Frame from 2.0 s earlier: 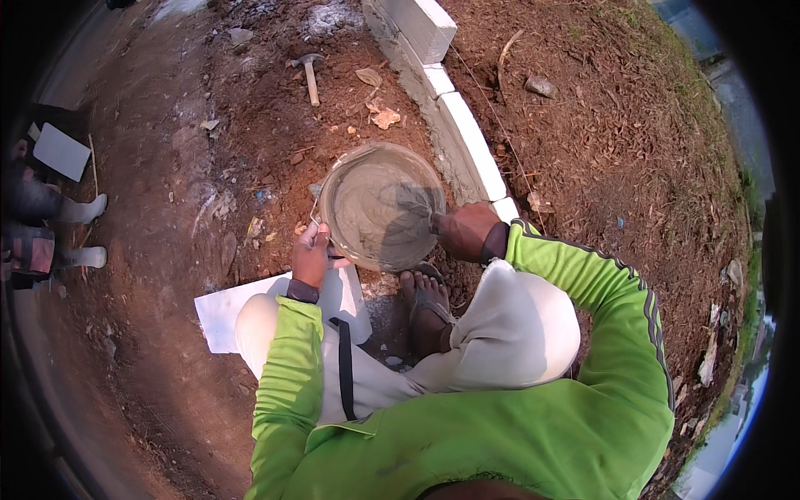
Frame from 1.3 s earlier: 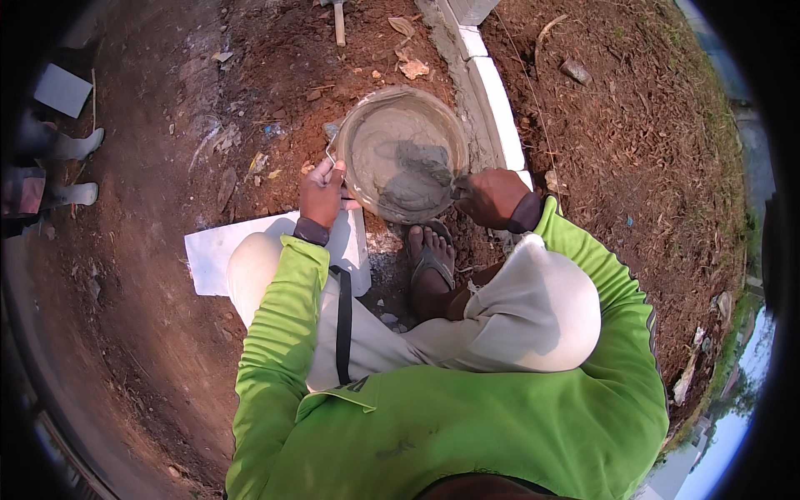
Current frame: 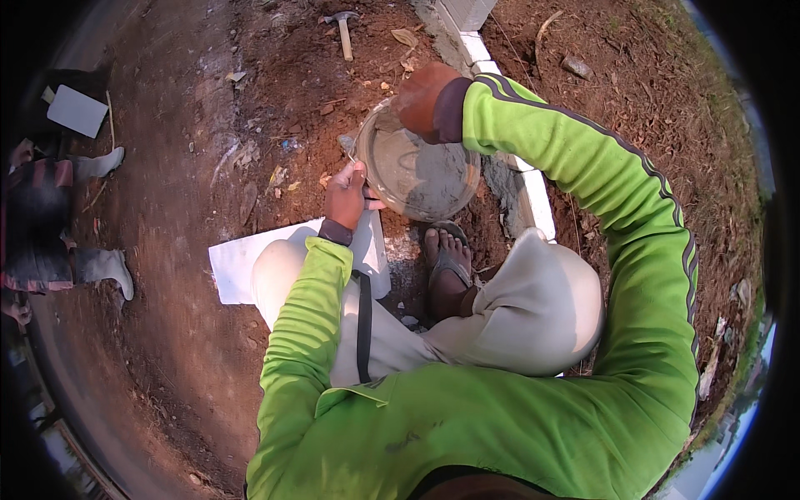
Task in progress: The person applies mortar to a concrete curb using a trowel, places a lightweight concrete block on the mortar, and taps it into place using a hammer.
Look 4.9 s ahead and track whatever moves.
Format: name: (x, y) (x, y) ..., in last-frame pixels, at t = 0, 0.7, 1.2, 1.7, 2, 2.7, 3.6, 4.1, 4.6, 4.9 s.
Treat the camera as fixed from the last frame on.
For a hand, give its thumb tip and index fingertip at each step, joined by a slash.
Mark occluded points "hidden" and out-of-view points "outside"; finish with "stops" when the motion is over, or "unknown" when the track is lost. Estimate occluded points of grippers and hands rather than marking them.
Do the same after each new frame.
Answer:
wooden-handled trowel: (391, 119) (455, 115) (462, 201) (482, 172) (478, 211) (499, 198) (462, 180) (467, 148) (471, 167) (479, 135)
right hand: (425, 127)/(423, 120) (491, 138)/(490, 136) (477, 195)/(490, 203) (516, 182)/(519, 168) (504, 228)/(512, 218) (497, 203)/(506, 190) (489, 201)/(488, 186) (485, 194)/(487, 184) (498, 189)/(497, 180) (526, 150)/(527, 142)

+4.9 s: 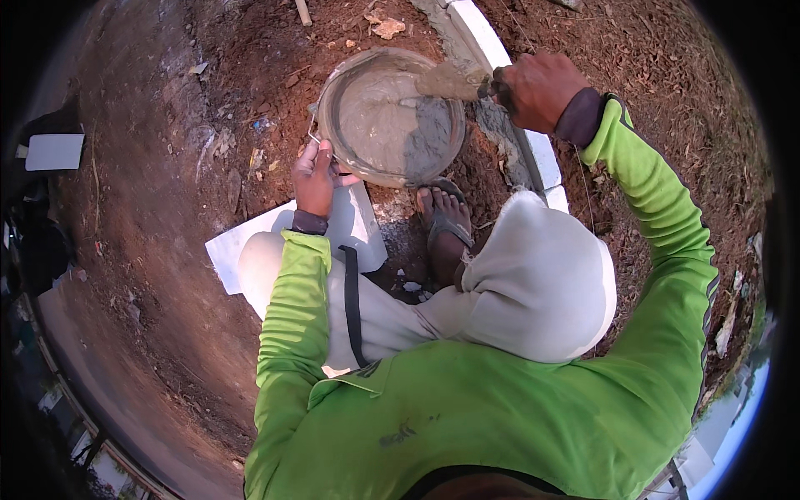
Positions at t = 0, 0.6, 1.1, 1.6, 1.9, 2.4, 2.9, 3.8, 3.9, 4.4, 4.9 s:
round mortar bucket: (391, 117) (392, 117) (389, 120) (385, 120) (370, 125) (368, 134) (387, 141) (388, 137) (393, 136) (393, 133) (411, 135)
wooden-handled trowel: (455, 84) (435, 153) (423, 69) (437, 109) (433, 102) (439, 126) (458, 118) (470, 167) (498, 173) (480, 164) (480, 123)
left hand: (326, 143)/(335, 138) (334, 138)/(340, 128) (327, 140)/(336, 134) (320, 132)/(324, 127) (294, 104)/(302, 105) (292, 138)/(306, 143) (308, 137)/(319, 136) (310, 116)/(322, 120) (312, 117)/(324, 117) (315, 113)/(327, 112) (345, 102)/(350, 107)
right hand: (512, 95)/(513, 86) (452, 146)/(474, 155) (485, 86)/(488, 69) (498, 138)/(501, 117) (485, 138)/(488, 119) (448, 142)/(454, 136) (473, 134)/(473, 118) (504, 198)/(509, 176) (526, 203)/(530, 184) (519, 162)/(546, 192) (517, 130)/(535, 124)

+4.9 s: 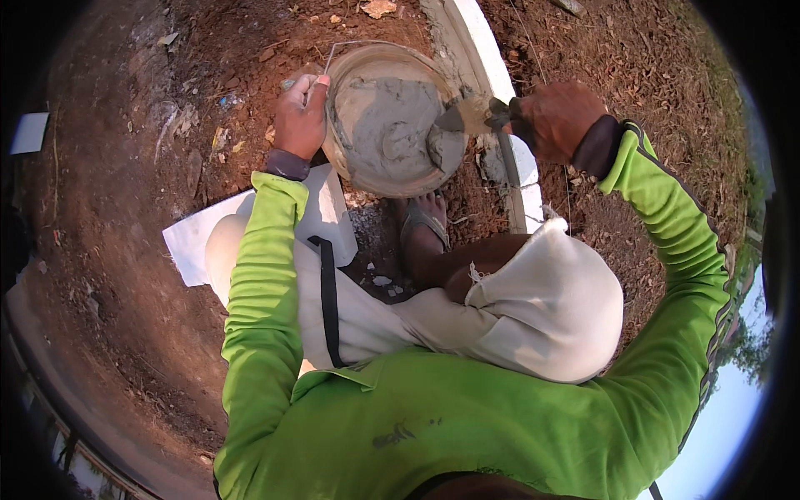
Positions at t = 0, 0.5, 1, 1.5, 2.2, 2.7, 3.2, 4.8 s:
round mortar bucket: (394, 121) (379, 121) (358, 124) (351, 131) (343, 136) (346, 135) (340, 141) (350, 136)
wooden-handled trowel: (472, 116) (412, 152) (468, 33) outside (460, 6) (454, 27) outside outside
left hand: (326, 80)/(329, 86) (298, 95)/(308, 98) (272, 108)/(287, 111) (274, 111)/(286, 120) (269, 120)/(278, 121) (269, 116)/(283, 121) (264, 123)/(276, 130) (274, 114)/(285, 121)
right hand: (513, 129)/(531, 124) (457, 157)/(474, 178) (465, 47)/(461, 56) outside (457, 39)/(469, 23) (442, 69)/(459, 50) outside outside

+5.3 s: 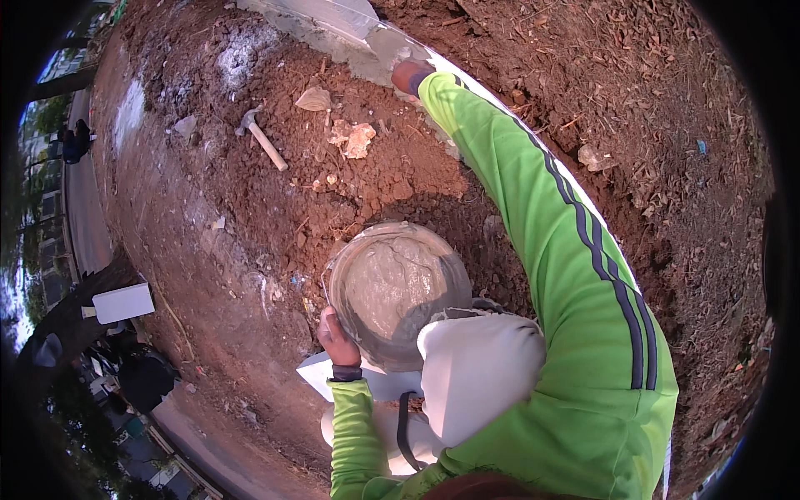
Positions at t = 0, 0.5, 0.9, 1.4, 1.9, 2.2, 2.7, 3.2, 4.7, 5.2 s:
round mortar bucket: (398, 295) (401, 287) (397, 291) (405, 282) (412, 274) (409, 275) (411, 276) (399, 281) (410, 275) (407, 276)
wooden-handled trowel: (390, 50) (427, 64) (449, 103) (486, 118) (409, 264) (424, 280) (443, 298) (440, 90) (418, 269) (440, 311)
left hand: (327, 311)/(343, 312) (330, 309)/(342, 301) (327, 310)/(340, 303) (330, 299)/(344, 289) (334, 292)/(349, 283) (332, 289)/(346, 280) (333, 292)/(347, 280) (328, 301)/(342, 291) (331, 291)/(344, 281) (331, 292)/(344, 282)
right hand: (393, 73)/(393, 72) (425, 82)/(432, 81) (458, 114)/(467, 130) (493, 137)/(497, 131) (480, 275)/(471, 250) (464, 294)/(468, 276) (489, 286)/(485, 295) (470, 115)/(477, 102) (460, 288)/(473, 273) (485, 306)/(486, 298)

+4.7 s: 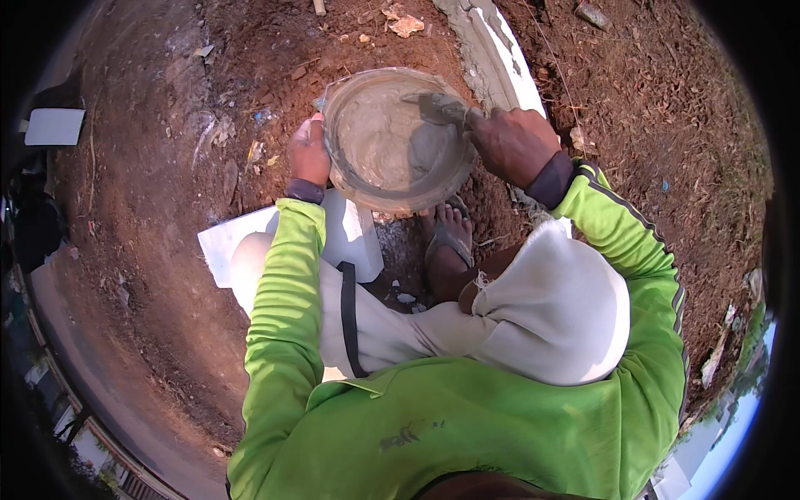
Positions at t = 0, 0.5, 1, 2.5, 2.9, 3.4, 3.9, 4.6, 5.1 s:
round mortar bucket: (399, 140) (392, 142) (376, 144) (396, 139) (390, 141) (378, 142) stops
wooden-handled trowel: (442, 109) (441, 158) (524, 58) (418, 163) (438, 158) (537, 89) (542, 142) (503, 40) (513, 68)
right hand: (475, 139)/(488, 136) (496, 161)/(483, 170) (526, 95)/(531, 94) (458, 173)/(464, 175) (484, 173)/(465, 181) (536, 129)/(543, 128) (540, 175)/(551, 165) (504, 62)/(503, 64) (516, 94)/(517, 96)

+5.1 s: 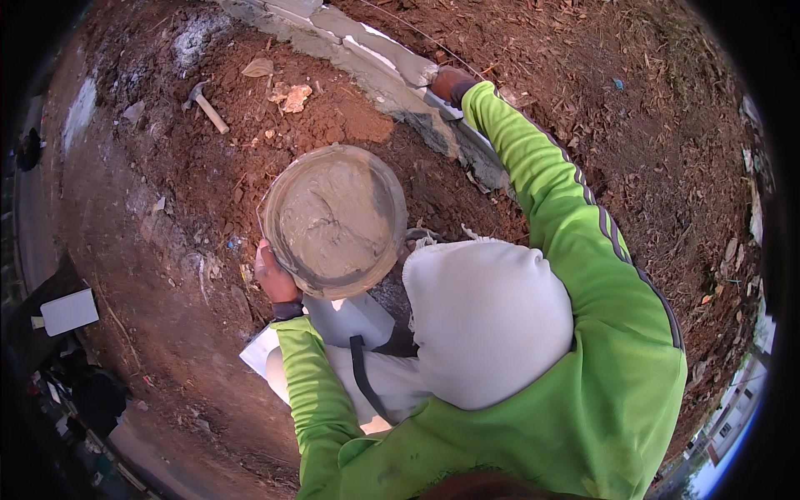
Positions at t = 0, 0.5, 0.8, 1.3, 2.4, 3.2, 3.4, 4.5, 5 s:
wooden-handled trowel: (415, 67) (468, 109) (491, 130) (485, 134) (527, 179) (353, 209) (362, 223) (523, 162) (498, 144)
right hand: (431, 90)/(436, 89) (481, 127)/(480, 122) (506, 144)/(509, 148) (510, 159)/(512, 161) (541, 204)/(545, 200) (391, 212)/(398, 195) (404, 219)/(413, 202) (538, 189)/(544, 175) (515, 160)/(522, 164)

